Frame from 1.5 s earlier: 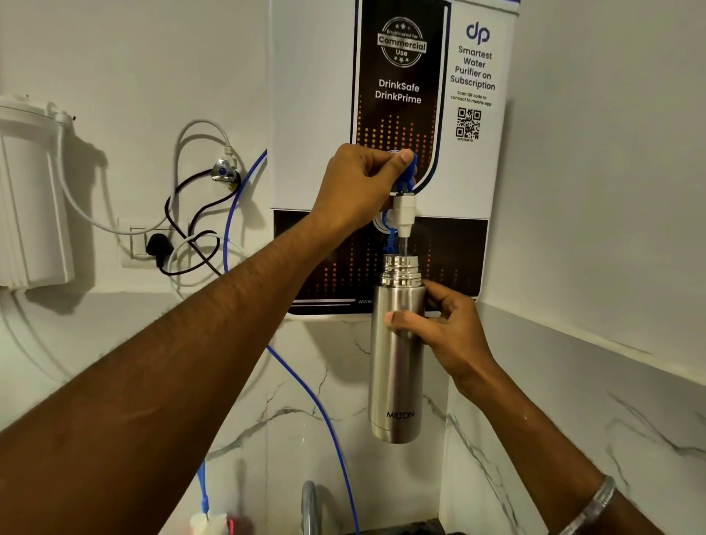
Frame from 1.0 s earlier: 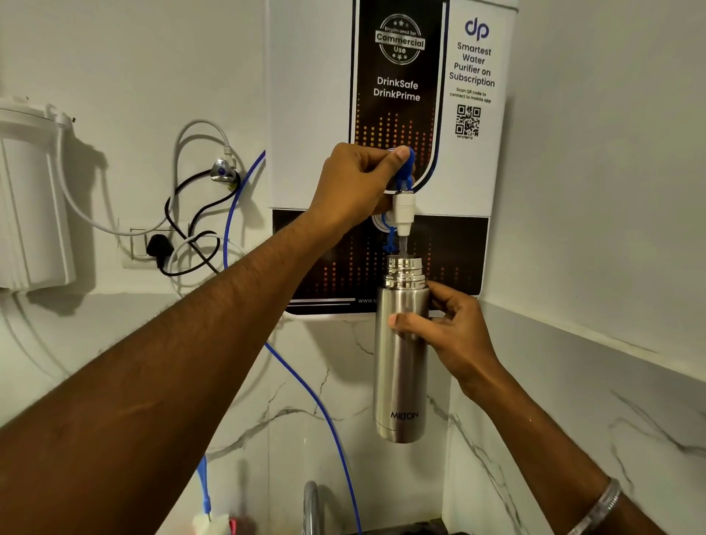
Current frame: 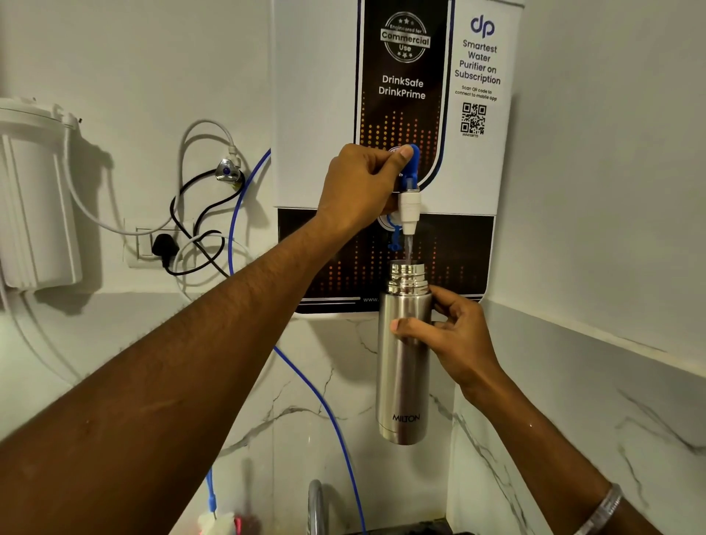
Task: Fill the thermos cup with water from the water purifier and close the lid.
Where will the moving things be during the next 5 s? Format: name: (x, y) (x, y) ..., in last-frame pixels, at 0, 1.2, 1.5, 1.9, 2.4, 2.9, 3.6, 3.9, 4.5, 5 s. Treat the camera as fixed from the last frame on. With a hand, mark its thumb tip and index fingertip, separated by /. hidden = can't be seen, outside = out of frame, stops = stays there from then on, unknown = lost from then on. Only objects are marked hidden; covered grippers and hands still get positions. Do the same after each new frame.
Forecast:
stainless steel thermos bottle: (405, 355) (405, 354) (390, 376) outside outside outside outside outside outside outside
left hand: (405, 151)/(407, 169) (408, 163)/(413, 153) (381, 233)/(384, 198) outside outside outside outside outside outside outside
right hand: (395, 320)/(409, 285) (395, 320)/(407, 288) (376, 350)/(390, 312) outside/(302, 507) outside outside outside outside outside outside

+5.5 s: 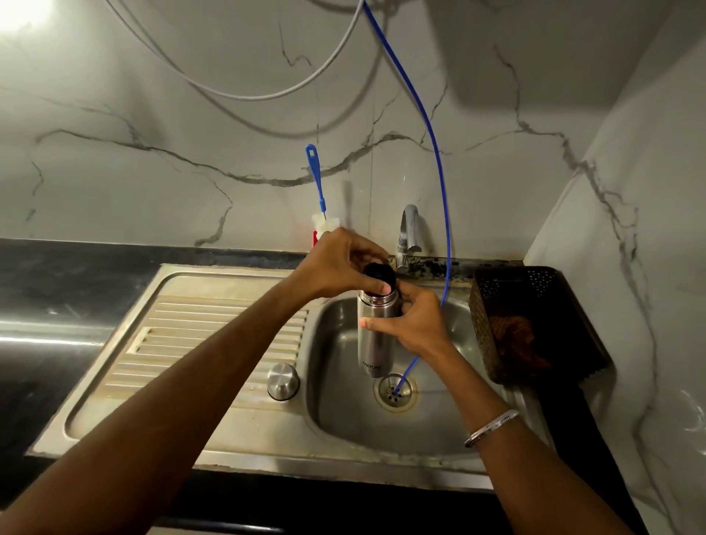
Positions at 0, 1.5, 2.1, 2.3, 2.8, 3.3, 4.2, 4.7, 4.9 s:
stainless steel thermos bottle: (377, 332) (391, 332) (388, 326) (396, 322) (398, 334) (395, 335) (393, 322) (395, 314) (386, 317)
black thermos stopper: (379, 277) (390, 257) (387, 249) (391, 262) (405, 270) (398, 274) hidden hidden hidden
steel thermos cup lid: (282, 381) (282, 381) (282, 381) (282, 381) (288, 380) (355, 264) (400, 268) (396, 247) (396, 242)
left hand: (386, 286)/(385, 254) (419, 272)/(419, 251) (412, 274)/(414, 261) (388, 279)/(383, 248) (296, 379)/(296, 361) (380, 255)/(366, 234) (415, 288)/(427, 228) (445, 270)/(403, 230) (425, 256)/(412, 230)
right hand: (362, 323)/(375, 288) (368, 327)/(376, 278) (363, 322)/(380, 267) (368, 320)/(385, 276) (375, 325)/(391, 298) (371, 329)/(387, 297) (368, 323)/(386, 278) (364, 293)/(380, 268) (365, 307)/(383, 272)

